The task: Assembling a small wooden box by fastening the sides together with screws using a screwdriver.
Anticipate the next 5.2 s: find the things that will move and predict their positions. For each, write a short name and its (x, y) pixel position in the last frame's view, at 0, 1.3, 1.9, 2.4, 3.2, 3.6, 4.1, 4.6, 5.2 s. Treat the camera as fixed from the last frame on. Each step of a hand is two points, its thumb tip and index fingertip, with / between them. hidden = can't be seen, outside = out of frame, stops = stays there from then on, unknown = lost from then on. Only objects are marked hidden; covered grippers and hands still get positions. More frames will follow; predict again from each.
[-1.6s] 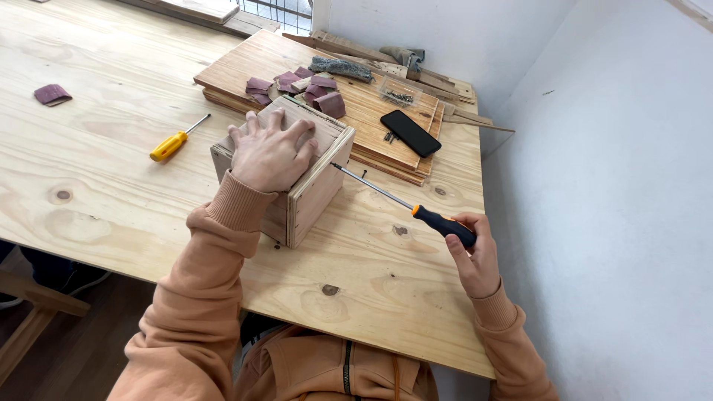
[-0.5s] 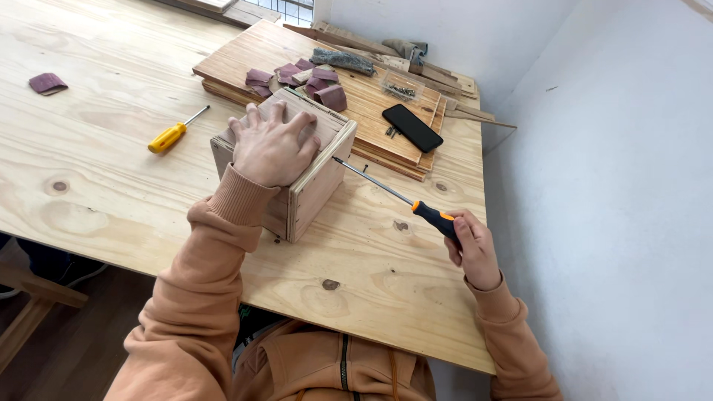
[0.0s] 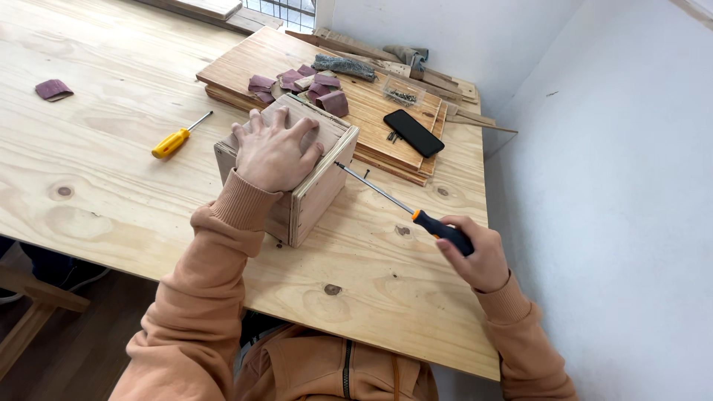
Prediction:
left hand: (317, 143)/(315, 129) (315, 144)/(316, 130) (313, 144)/(314, 131) (313, 145)/(314, 131) (312, 147)/(314, 133) (326, 148)/(331, 139) (331, 177)/(340, 168) stops
right hand: (436, 238)/(438, 219) (454, 224)/(448, 220) (455, 230)/(453, 223) (458, 225)/(450, 220) (456, 228)/(439, 229) (473, 227)/(454, 224) (464, 231)/(454, 223) (455, 239)/(468, 215) (451, 246)/(465, 220)

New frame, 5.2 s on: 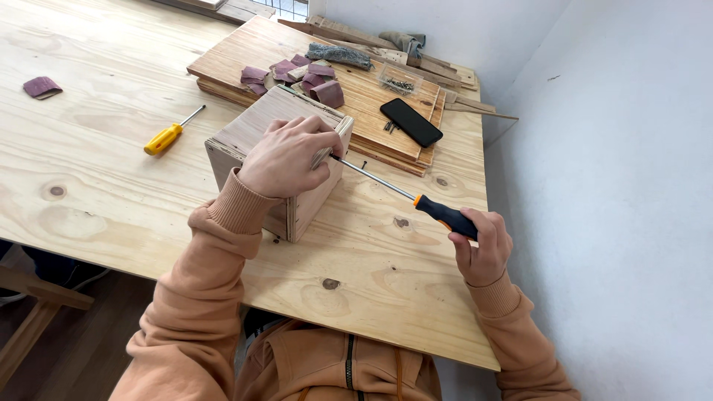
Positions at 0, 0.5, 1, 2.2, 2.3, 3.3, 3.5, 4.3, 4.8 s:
black and orange screwdriver: (419, 202) (420, 202) (414, 202) (433, 201) (433, 199) (423, 199) (423, 196) (415, 197) (404, 188)
left hand: (324, 170)/(333, 159) (325, 170)/(333, 159) (325, 170)/(332, 159) (314, 173)/(329, 132) (313, 173)/(330, 131) (313, 174)/(328, 134) (314, 174)/(329, 134) (315, 143)/(314, 148) (314, 139)/(325, 140)
right hand: (450, 236)/(465, 209) (442, 219)/(458, 204) (447, 213)/(460, 203) (433, 228)/(444, 210) (439, 223)/(443, 212) (436, 223)/(448, 206) (445, 219)/(448, 208) (440, 205)/(438, 201) (401, 202)/(393, 192)

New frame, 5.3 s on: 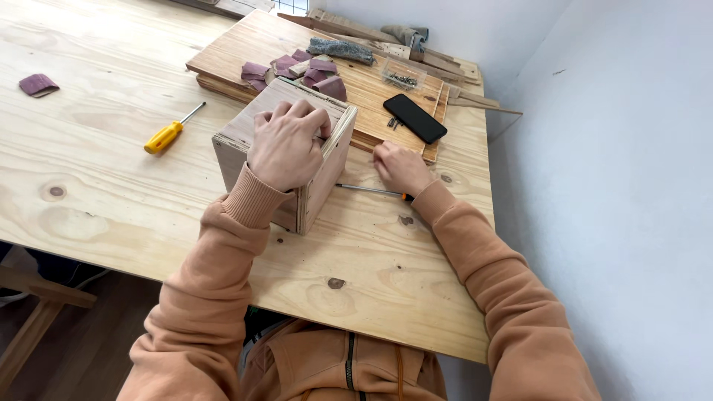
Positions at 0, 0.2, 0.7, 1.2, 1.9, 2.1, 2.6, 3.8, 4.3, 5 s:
small plywood box: (286, 153) (287, 153) (294, 157) (302, 155) (291, 152) (290, 149) (288, 148) stops
black and orange screwdriver: (403, 196) (403, 196) (403, 196) (403, 196) (408, 183) (419, 168) (439, 190) (429, 197) (424, 196) (418, 199)
small dark screw: (361, 167) (359, 168) (344, 175) (353, 166) (350, 164) (349, 163) (346, 162) (331, 161) stops
left hand: (311, 144)/(321, 139) (314, 142)/(321, 141) (314, 207)/(317, 140) (355, 190)/(339, 151) (345, 173)/(340, 167) (343, 165)/(336, 164) (336, 163)/(335, 161) (327, 165)/(331, 145) (324, 162)/(325, 144) (324, 163)/(323, 143)
right hand: (373, 165)/(377, 164) (364, 173)/(364, 168) (352, 177)/(347, 175) (356, 170)/(357, 156) (418, 190)/(419, 179) (429, 178)/(428, 162) (451, 196)/(461, 188) (457, 212)/(467, 197) (466, 201)/(461, 188) (447, 207)/(449, 197)

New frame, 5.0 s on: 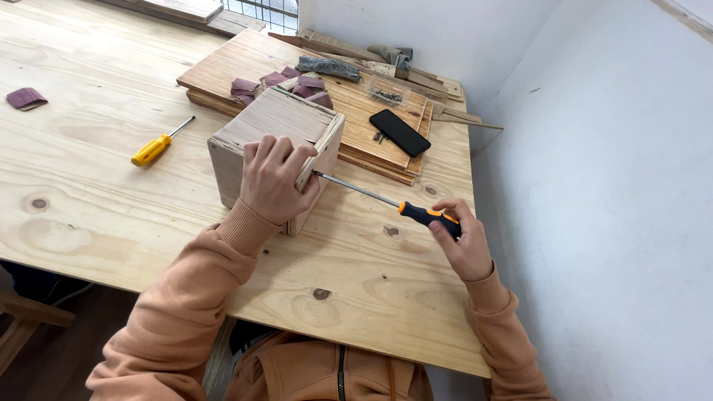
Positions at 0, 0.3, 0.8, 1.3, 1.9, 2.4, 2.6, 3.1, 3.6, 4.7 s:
left hand: (313, 175)/(313, 156) (313, 176)/(313, 155) (312, 178)/(313, 156) (310, 177)/(311, 156) (310, 178)/(311, 157) (323, 184)/(308, 152) (318, 186)/(294, 160) (322, 181)/(291, 170) stops
right hand: (433, 218)/(435, 209) (439, 218)/(430, 221) (428, 230)/(439, 214) (431, 225)/(436, 220) (444, 218)/(431, 231) (426, 228)/(435, 214) (432, 224)/(432, 226) (425, 228)/(430, 216) (425, 232)/(432, 223) (430, 226)/(427, 223)

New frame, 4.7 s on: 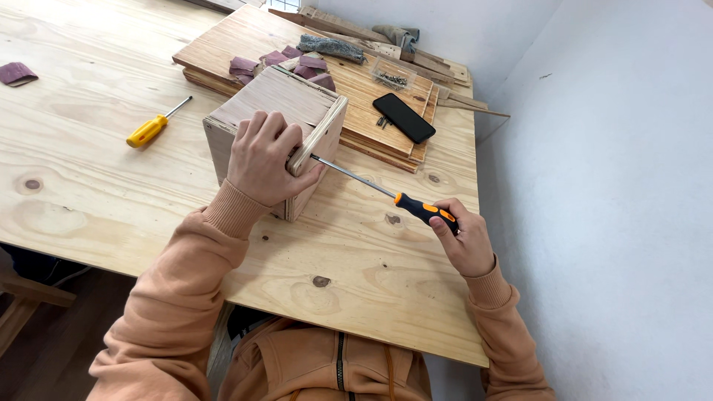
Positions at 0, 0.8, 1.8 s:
black and orange screwdriver: (399, 198) (417, 184) (414, 197)
left hand: (322, 163)/(293, 150) (264, 103)/(243, 88) (260, 166)/(228, 131)
right hand: (435, 214)/(432, 211) (439, 198)/(441, 195) (432, 211)/(435, 202)

